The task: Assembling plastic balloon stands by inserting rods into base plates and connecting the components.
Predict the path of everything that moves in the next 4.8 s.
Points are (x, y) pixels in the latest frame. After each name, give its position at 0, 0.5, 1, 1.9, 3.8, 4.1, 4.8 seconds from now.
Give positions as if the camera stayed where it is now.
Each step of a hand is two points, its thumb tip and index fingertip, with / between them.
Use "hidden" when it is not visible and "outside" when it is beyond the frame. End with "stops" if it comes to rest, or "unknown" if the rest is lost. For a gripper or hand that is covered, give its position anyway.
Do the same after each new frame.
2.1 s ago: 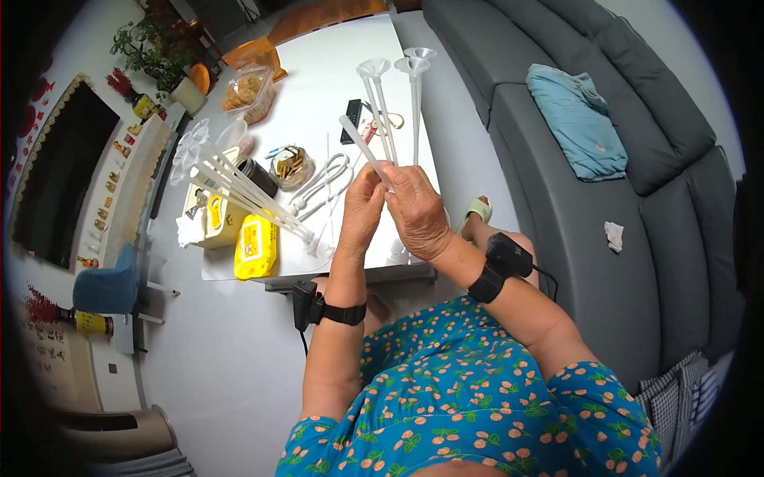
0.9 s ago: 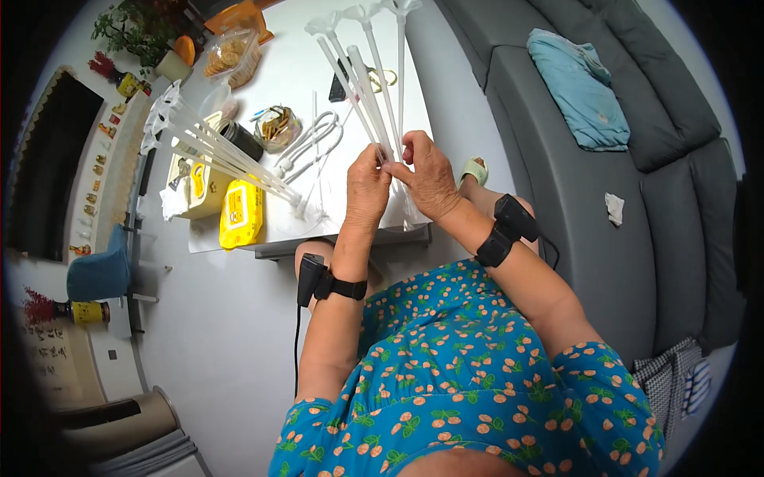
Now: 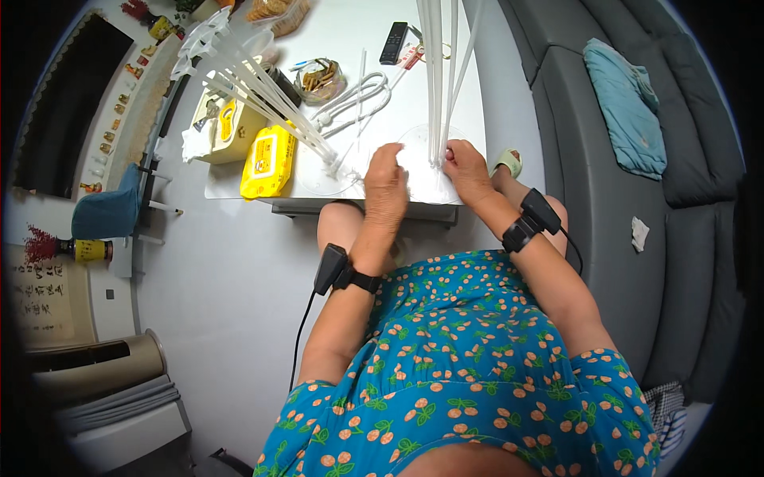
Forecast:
clear plastic balloon stand with rods: (441, 78) (452, 97) (452, 97) (452, 97) (462, 113) stops
plastic balloon rod with cup: (361, 107) (350, 120) (392, 255) (417, 217) (568, 153) (570, 128) (562, 111)
left hand: (395, 166)/(397, 145) (361, 167)/(353, 169) (400, 275)/(398, 286) (436, 221)/(439, 216) (430, 196)/(435, 180) stops
right hand: (446, 162)/(447, 150) (474, 184)/(472, 173) (451, 224)/(435, 202) (440, 220)/(444, 217) (452, 170)/(451, 169) (451, 167)/(450, 168) (446, 165)/(447, 167)

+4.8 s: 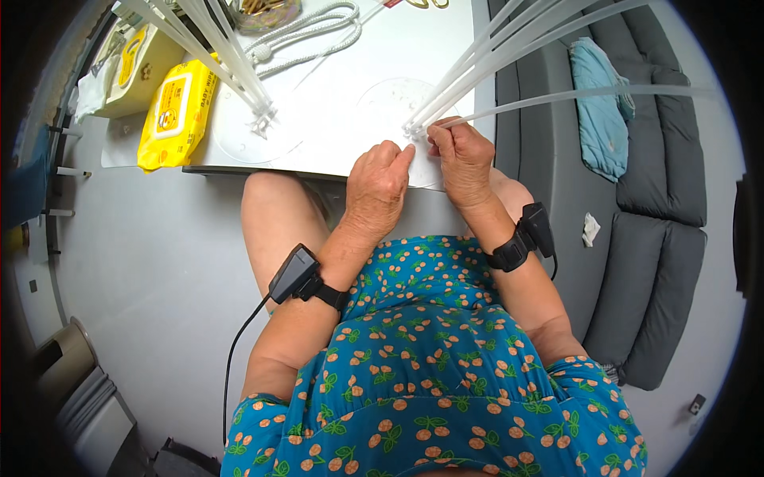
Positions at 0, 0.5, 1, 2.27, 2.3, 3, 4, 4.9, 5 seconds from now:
clear plastic balloon stand with rods: (473, 57) (476, 53) (501, 12) (480, 11) (490, 10) (500, 13) (491, 13) outside outside
plastic balloon rod with cup: (571, 94) (544, 55) (574, 56) (543, 24) (542, 20) (564, 50) (511, 33) outside outside
left hand: (402, 169)/(414, 150) (399, 160)/(409, 146) (479, 99)/(467, 83) (476, 69)/(442, 99) (480, 69)/(446, 99) (492, 76)/(460, 95) (504, 99)/(493, 106) (493, 69)/(467, 22) (488, 67)/(461, 20)
right hand: (432, 130)/(432, 134) (420, 131)/(424, 140) (411, 133)/(422, 127) (390, 131)/(421, 73) (391, 130)/(423, 71) (401, 135)/(440, 78) (525, 105)/(539, 85) outside outside

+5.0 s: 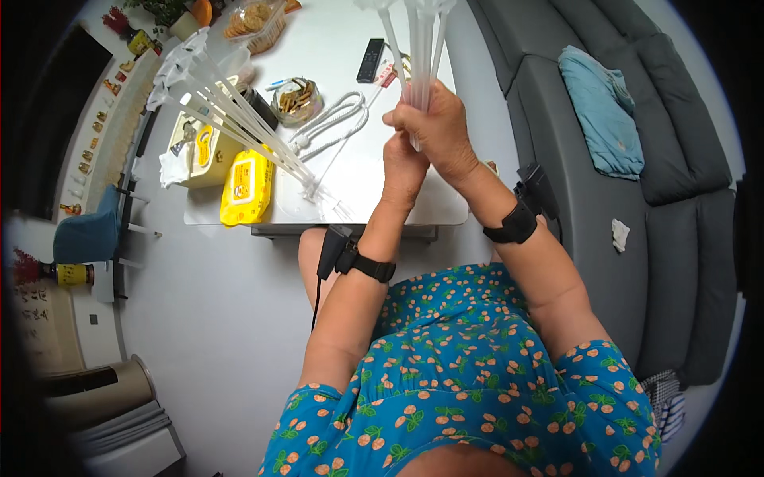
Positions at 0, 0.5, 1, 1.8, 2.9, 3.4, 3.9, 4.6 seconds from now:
clear plastic balloon stand with rods: (417, 86) (419, 92) (437, 115) (409, 107) (415, 119) stops
plastic balloon rod with cup: (421, 74) (421, 79) (426, 111) (405, 85) hidden hidden hidden hidden
plastic balloon rod with cup: (346, 137) (346, 137) (346, 137) (346, 137) (363, 152) (382, 309) (332, 271) (495, 172)
left hand: (436, 141)/(415, 113) (427, 146)/(425, 141) (415, 167)/(395, 159) (415, 155)/(402, 139) (355, 190)/(352, 190) (375, 339)/(380, 306) (352, 261)/(352, 243) (408, 233)/(396, 221)
right hand: (389, 117)/(403, 101) (361, 125)/(377, 132) (330, 156)/(345, 180) (355, 136)/(371, 133) (456, 235)/(453, 227) (415, 272)/(397, 256) (408, 286)/(415, 286) (448, 212)/(442, 215)

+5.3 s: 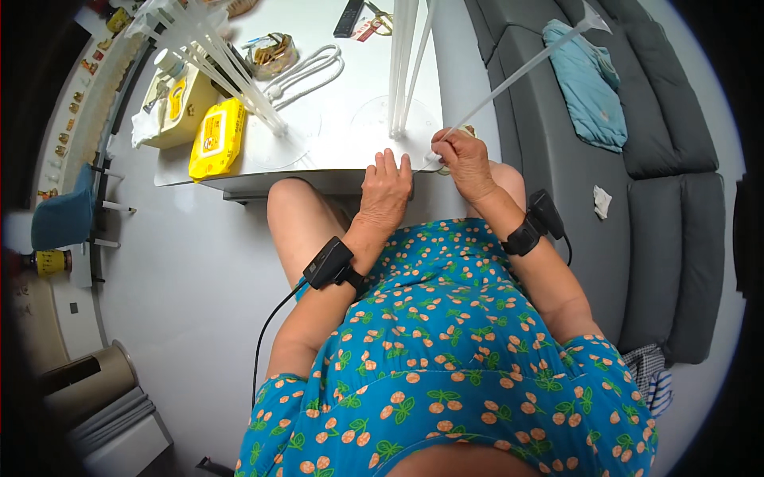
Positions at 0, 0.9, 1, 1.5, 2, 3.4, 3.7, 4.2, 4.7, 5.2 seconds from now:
clear plastic balloon stand with rods: (403, 60) (425, 56) (425, 53) (446, 7) outside outside outside outside outside outside
plastic balloon rod with cup: (511, 80) (495, 74) (488, 61) outside hidden hidden hidden outside outside outside
left hand: (393, 182)/(402, 153) (401, 174)/(402, 153) (401, 173)/(402, 153) (410, 164)/(410, 142) outside outside/(484, 12) outside/(480, 18) outside/(475, 29) outside/(472, 34) outside/(471, 34)
right hand: (436, 144)/(434, 145) (406, 131)/(402, 128) (404, 128)/(402, 126) (411, 105)/(412, 108) (450, 91)/(452, 84) (409, 67)/(423, 40) (399, 70)/(412, 45) (405, 73)/(414, 53) (427, 64)/(441, 41) (426, 65)/(441, 36)

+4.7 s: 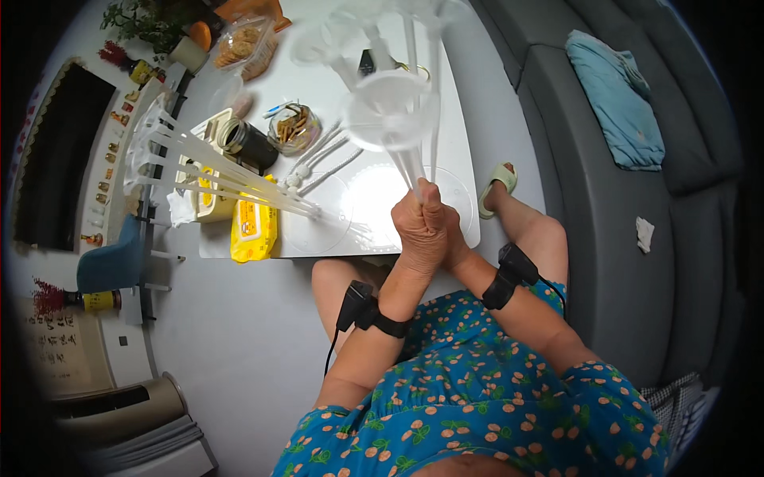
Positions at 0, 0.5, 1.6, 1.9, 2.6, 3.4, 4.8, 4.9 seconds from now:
clear plastic balloon stand with rods: (412, 155) (400, 148) (432, 168) (426, 174) (412, 167) (408, 209) (424, 203) (420, 206)
plastic balloon rod with cup: (408, 167) (384, 172) (429, 178) (422, 185) (451, 167) hidden hidden hidden
left hand: (434, 187)/(428, 211) (427, 194)/(424, 219) (447, 228)/(438, 240) (443, 230)/(435, 241) (455, 231)/(458, 231) (442, 204)/(378, 128) (439, 216)/(433, 218) (437, 209)/(439, 215)
right hand: (407, 224)/(413, 203) (403, 230)/(411, 205) (434, 251)/(429, 241) (455, 263)/(451, 245) (426, 237)/(432, 211) (378, 228)/(396, 172) (384, 234)/(388, 232) (386, 236)/(391, 235)

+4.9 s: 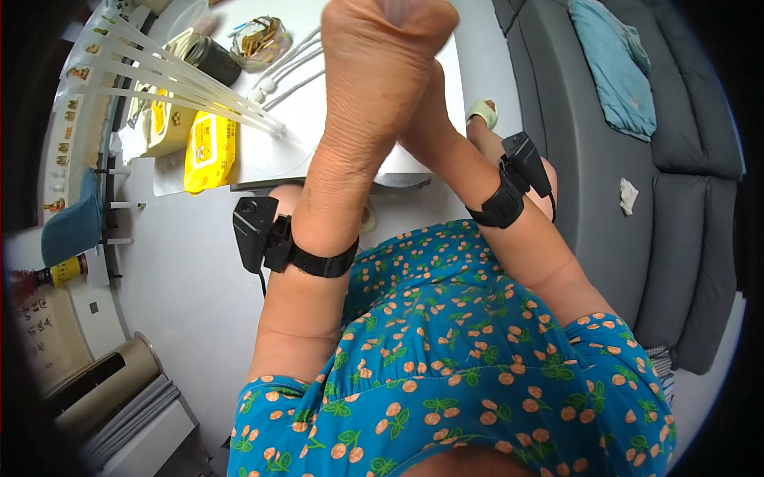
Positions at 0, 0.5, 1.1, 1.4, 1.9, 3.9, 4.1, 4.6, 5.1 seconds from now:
clear plastic balloon stand with rods: (396, 14) (423, 24) (453, 62) (339, 50) (318, 75) (369, 69) (367, 58) (384, 46) (361, 48)
crumpled white tissue: (628, 196) (628, 196) (619, 181) (639, 193) (558, 137) hidden (370, 153) (418, 119) (383, 153)
left hand: outside/(424, 9) outside/(449, 8) outside outside/(270, 13) (289, 3)/(267, 40) outside/(357, 9) outside outside (382, 3)/outside
right hand: (349, 77)/(356, 79) (401, 80)/(418, 56) (630, 195)/(633, 182) (636, 204)/(639, 189) (584, 155)/(585, 143) (355, 140)/(357, 137) (385, 167)/(380, 158) (440, 126)/(437, 125) (406, 176)/(407, 169)

